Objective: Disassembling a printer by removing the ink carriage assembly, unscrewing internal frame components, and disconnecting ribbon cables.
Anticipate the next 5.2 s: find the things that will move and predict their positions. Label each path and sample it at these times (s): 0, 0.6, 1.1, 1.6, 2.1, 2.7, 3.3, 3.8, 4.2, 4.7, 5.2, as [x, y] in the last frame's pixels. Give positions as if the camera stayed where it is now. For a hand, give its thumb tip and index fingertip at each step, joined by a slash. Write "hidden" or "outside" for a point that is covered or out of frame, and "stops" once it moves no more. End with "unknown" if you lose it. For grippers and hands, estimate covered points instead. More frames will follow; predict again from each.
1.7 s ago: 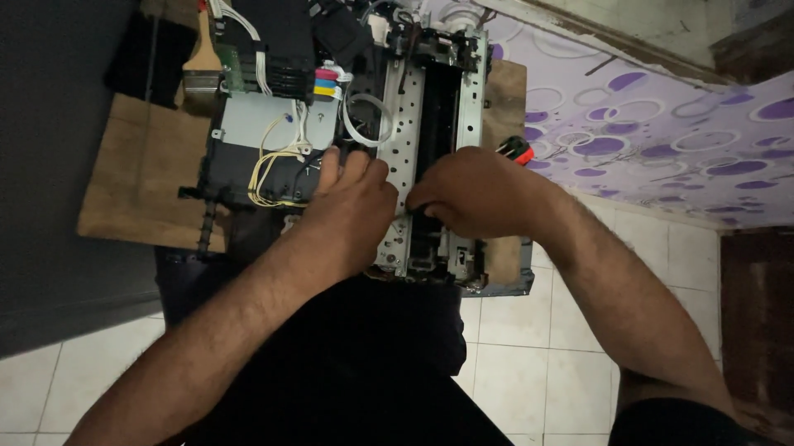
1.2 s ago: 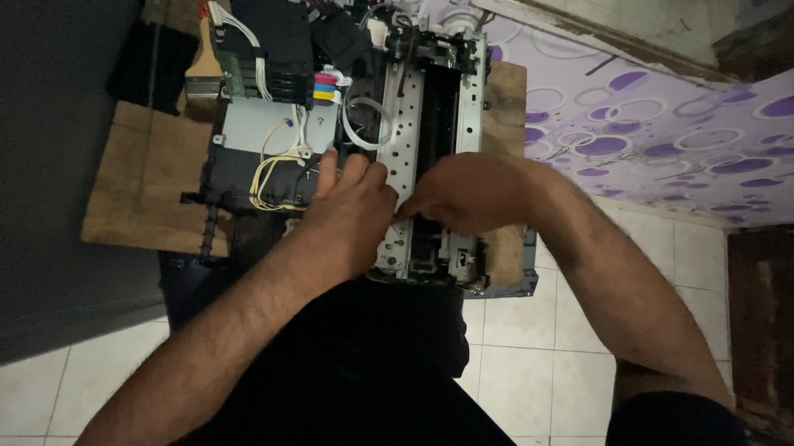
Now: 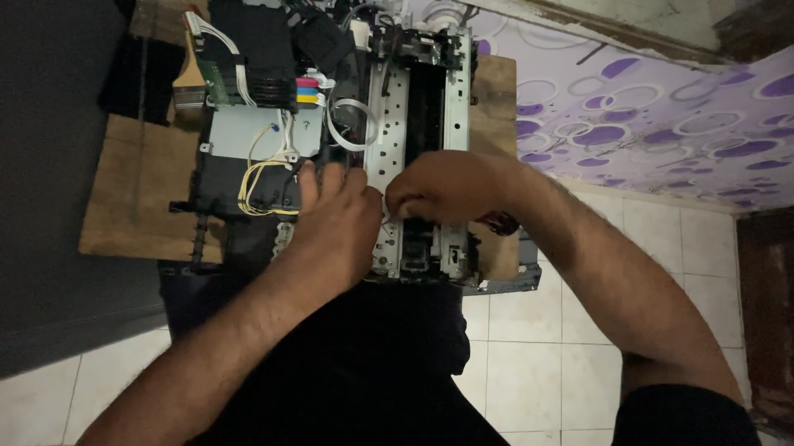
black and red screwdriver: [496, 221] [491, 212] [494, 205] [502, 223] [497, 219] [496, 219] [496, 219] [494, 220] [497, 245] [488, 248] [490, 267]
left hand: [361, 231]/[363, 216] [374, 219]/[372, 218] [387, 231]/[380, 221] [369, 225]/[367, 218] [361, 222]/[364, 215] [361, 220]/[364, 213] [363, 224]/[372, 216] [368, 213]/[372, 211] [375, 200]/[369, 207] [383, 194]/[370, 201] [380, 187]/[368, 200]
right hand: [403, 212]/[396, 218] [401, 211]/[394, 225] [405, 216]/[398, 227] [407, 224]/[401, 226] [400, 219]/[389, 225] [403, 212]/[394, 218] [402, 212]/[399, 217] [398, 218]/[396, 220] [408, 225]/[404, 223] [390, 223]/[404, 221] [428, 203]/[406, 198]

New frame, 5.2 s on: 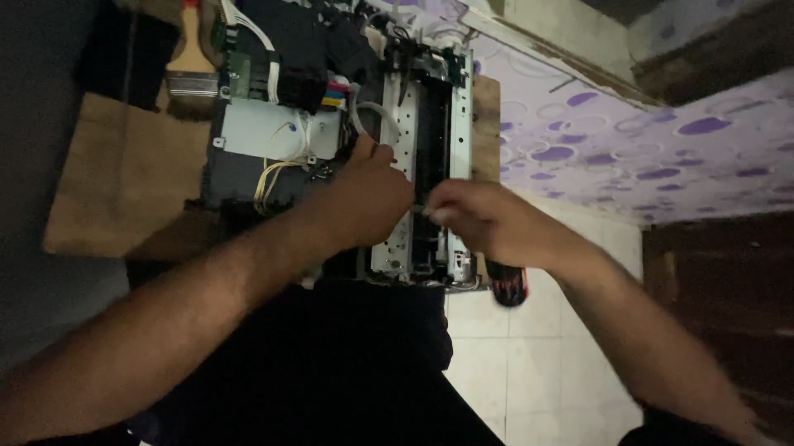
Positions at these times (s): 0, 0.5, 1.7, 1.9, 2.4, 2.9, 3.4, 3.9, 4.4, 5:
black and red screwdriver: [504, 275] [465, 359] hidden hidden hidden [466, 177] hidden hidden hidden [452, 186]
left hand: [391, 195]/[379, 208] [389, 212]/[384, 216] [407, 211]/[395, 211] [406, 210]/[394, 212] [395, 205]/[387, 213] [391, 216]/[386, 220] [386, 212]/[382, 220] [389, 220]/[388, 220] [393, 217]/[388, 218] [383, 211]/[381, 210]
right hand: [448, 214]/[423, 208] [475, 296]/[456, 282] [398, 230]/[425, 250] [399, 228]/[425, 248] [395, 234]/[432, 244] [393, 229]/[421, 235] [394, 228]/[435, 240] [394, 229]/[439, 238] [388, 233]/[440, 235] [384, 229]/[410, 237]

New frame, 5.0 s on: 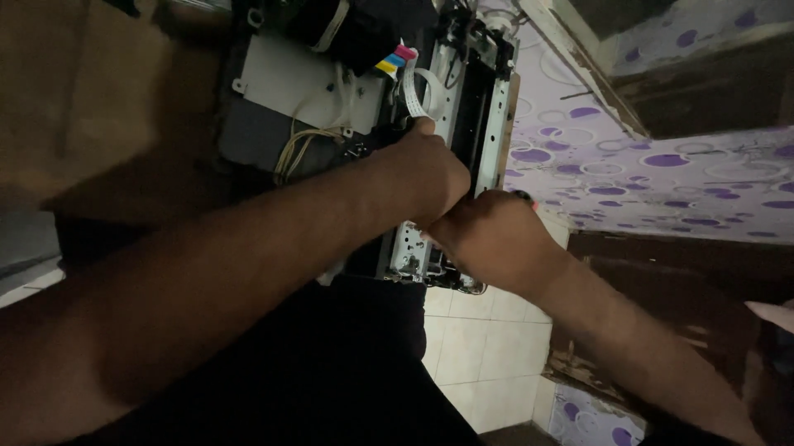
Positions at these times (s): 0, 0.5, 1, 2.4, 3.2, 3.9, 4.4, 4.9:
black and red screwdriver: [521, 199] hidden hidden hidden hidden hidden [501, 289] [541, 316]
left hand: [426, 199]/[424, 198] [429, 202]/[423, 203] [422, 215]/[423, 204] [414, 237]/[418, 220] [420, 210]/[418, 214] [420, 219]/[420, 218] [415, 230]/[415, 212] [427, 200]/[414, 201]
right hand: [434, 223]/[460, 238] [426, 222]/[461, 242] [428, 222]/[476, 238] [431, 231]/[475, 249] [435, 232]/[467, 250] [436, 234]/[453, 248] [430, 230]/[458, 267] [565, 251]/[538, 255]

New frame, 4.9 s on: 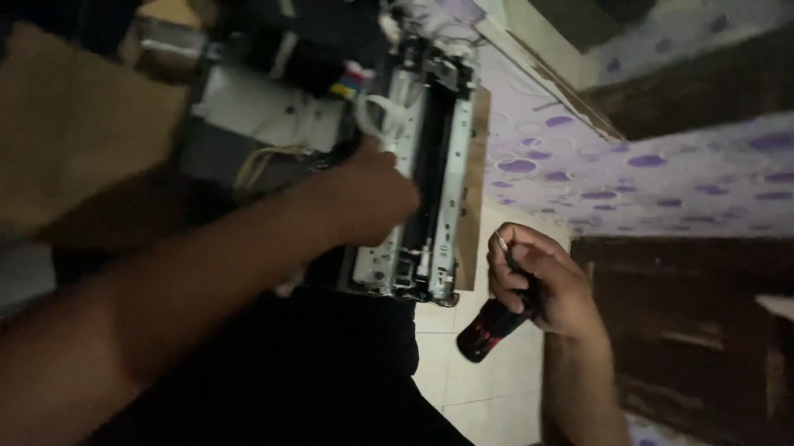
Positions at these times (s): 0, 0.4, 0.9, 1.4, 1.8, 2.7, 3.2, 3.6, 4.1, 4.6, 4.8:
black and red screwdriver: [502, 316] [523, 316] [534, 321] [476, 268] [291, 168] [245, 149] [176, 119] [176, 119] [280, 162] [318, 157] [320, 155]
left hand: [388, 220]/[374, 223] [483, 314]/[472, 265] [524, 357]/[523, 310] [474, 320]/[478, 262] [338, 239]/[318, 172] [301, 213]/[281, 163] [253, 188]/[222, 154] [245, 189]/[218, 149] [286, 203]/[262, 165] [309, 197]/[279, 159] [308, 192]/[278, 157]
right hand: [514, 250]/[492, 257] [565, 258]/[549, 251] [582, 309]/[592, 287] [523, 258]/[537, 205] [388, 249]/[380, 236] [398, 217]/[398, 217] [398, 182]/[391, 178] [345, 171]/[339, 164] [378, 156]/[362, 148] [347, 177]/[344, 161] [347, 173]/[344, 162]

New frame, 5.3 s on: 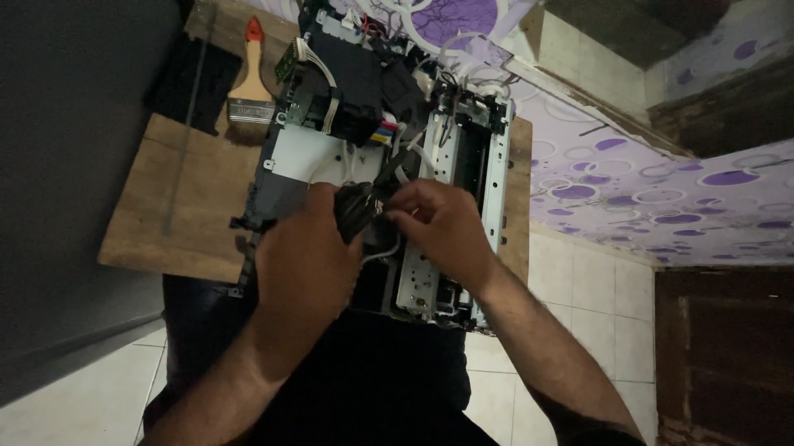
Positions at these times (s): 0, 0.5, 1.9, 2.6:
black and red screwdriver: [367, 202] [365, 205] [360, 199] [390, 185]
left hand: [352, 230]/[331, 204] [353, 235]/[333, 204] [341, 231]/[331, 193] [352, 201]/[366, 163]
right hand: [394, 218]/[393, 206] [396, 224]/[391, 216] [448, 257]/[445, 244] [450, 261]/[445, 246]

